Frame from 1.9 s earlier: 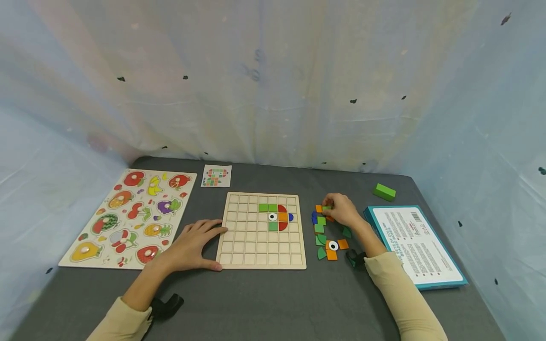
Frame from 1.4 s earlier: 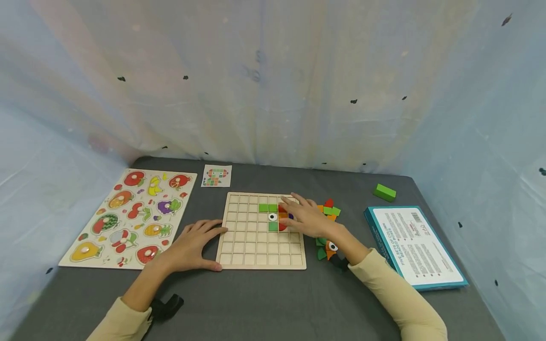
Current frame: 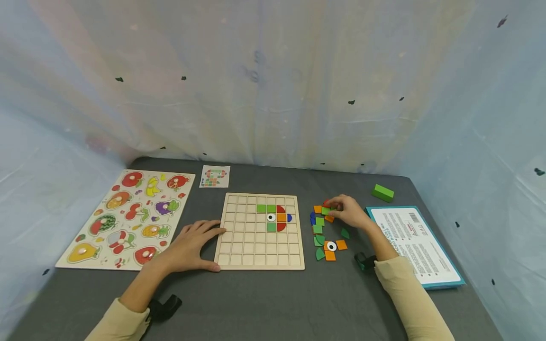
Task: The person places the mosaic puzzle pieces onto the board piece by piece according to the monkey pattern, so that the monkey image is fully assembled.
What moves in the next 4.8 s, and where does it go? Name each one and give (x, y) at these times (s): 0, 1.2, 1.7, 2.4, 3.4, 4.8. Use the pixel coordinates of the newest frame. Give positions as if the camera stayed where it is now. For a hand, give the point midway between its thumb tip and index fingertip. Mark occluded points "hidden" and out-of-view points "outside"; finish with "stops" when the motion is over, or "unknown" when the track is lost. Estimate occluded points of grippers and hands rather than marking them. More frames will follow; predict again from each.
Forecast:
light green square tile: (325, 210) (252, 207) stops
right hand: (324, 211) (245, 205) (251, 210) (248, 221) unknown

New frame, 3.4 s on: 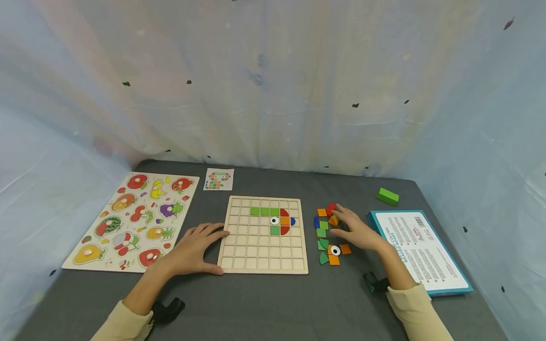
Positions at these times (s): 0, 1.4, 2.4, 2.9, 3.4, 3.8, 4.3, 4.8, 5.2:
red quarter-circle tile: (332, 207) (332, 207) (332, 208) (295, 208) (255, 208) (244, 210) stops

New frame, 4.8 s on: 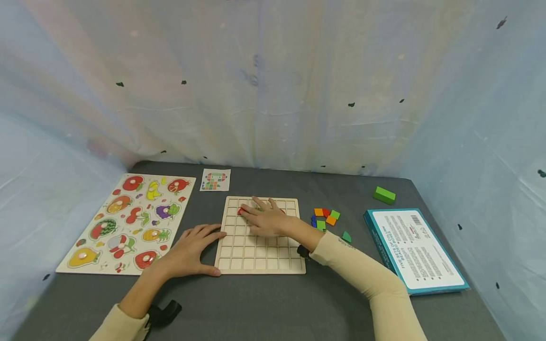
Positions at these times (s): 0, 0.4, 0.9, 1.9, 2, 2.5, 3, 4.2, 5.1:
orange square tile: hidden hidden hidden (334, 227) (318, 222) (243, 218) stops
right hand: (239, 220) (238, 224) (278, 216) (325, 234) (310, 226) (238, 215) (240, 218) (243, 236) (321, 225)

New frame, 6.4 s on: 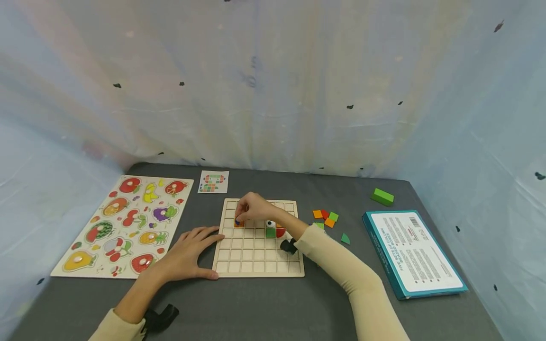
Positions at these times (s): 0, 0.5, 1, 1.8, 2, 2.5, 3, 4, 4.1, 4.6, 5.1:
round white eye tile: (331, 252) (331, 252) (331, 252) (331, 252) (331, 252) (331, 252) (332, 253) (262, 221) (257, 220) (250, 223) (249, 223)
right hand: (234, 220) (225, 220) (224, 237) (249, 236) (278, 230) (324, 232) (327, 254) (257, 221) (251, 221) (246, 221) (247, 236)

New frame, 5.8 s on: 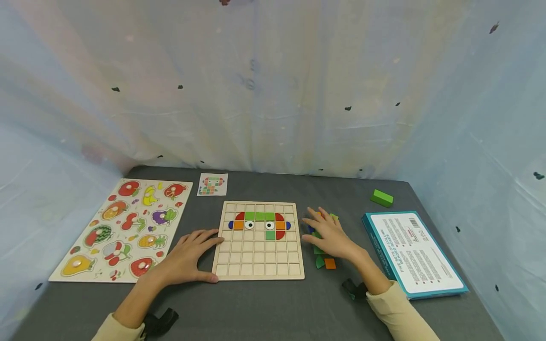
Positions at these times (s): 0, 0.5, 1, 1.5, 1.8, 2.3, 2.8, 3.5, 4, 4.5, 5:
light green square tile: (334, 217) (334, 217) (334, 217) (334, 217) (334, 217) (332, 216) (332, 219) (294, 225) (263, 229) (249, 234) (248, 233)
right hand: (299, 230) (327, 239) (324, 249) (318, 250) (323, 234) (321, 217) (324, 220) (321, 217) (259, 227) (244, 230) (236, 254)

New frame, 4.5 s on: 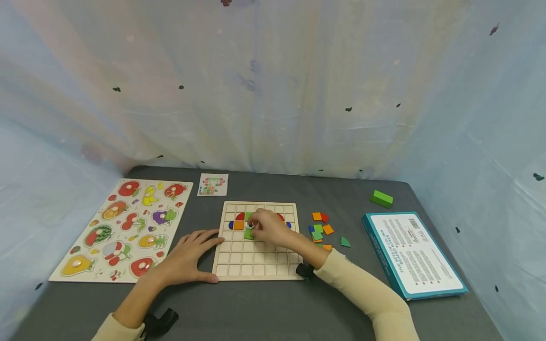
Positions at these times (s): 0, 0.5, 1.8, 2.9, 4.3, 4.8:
red quarter-circle tile: (325, 218) (325, 218) hidden (257, 229) (238, 234) (239, 235)
right hand: (244, 230) (237, 255) (292, 219) (251, 228) (230, 255) (284, 231)

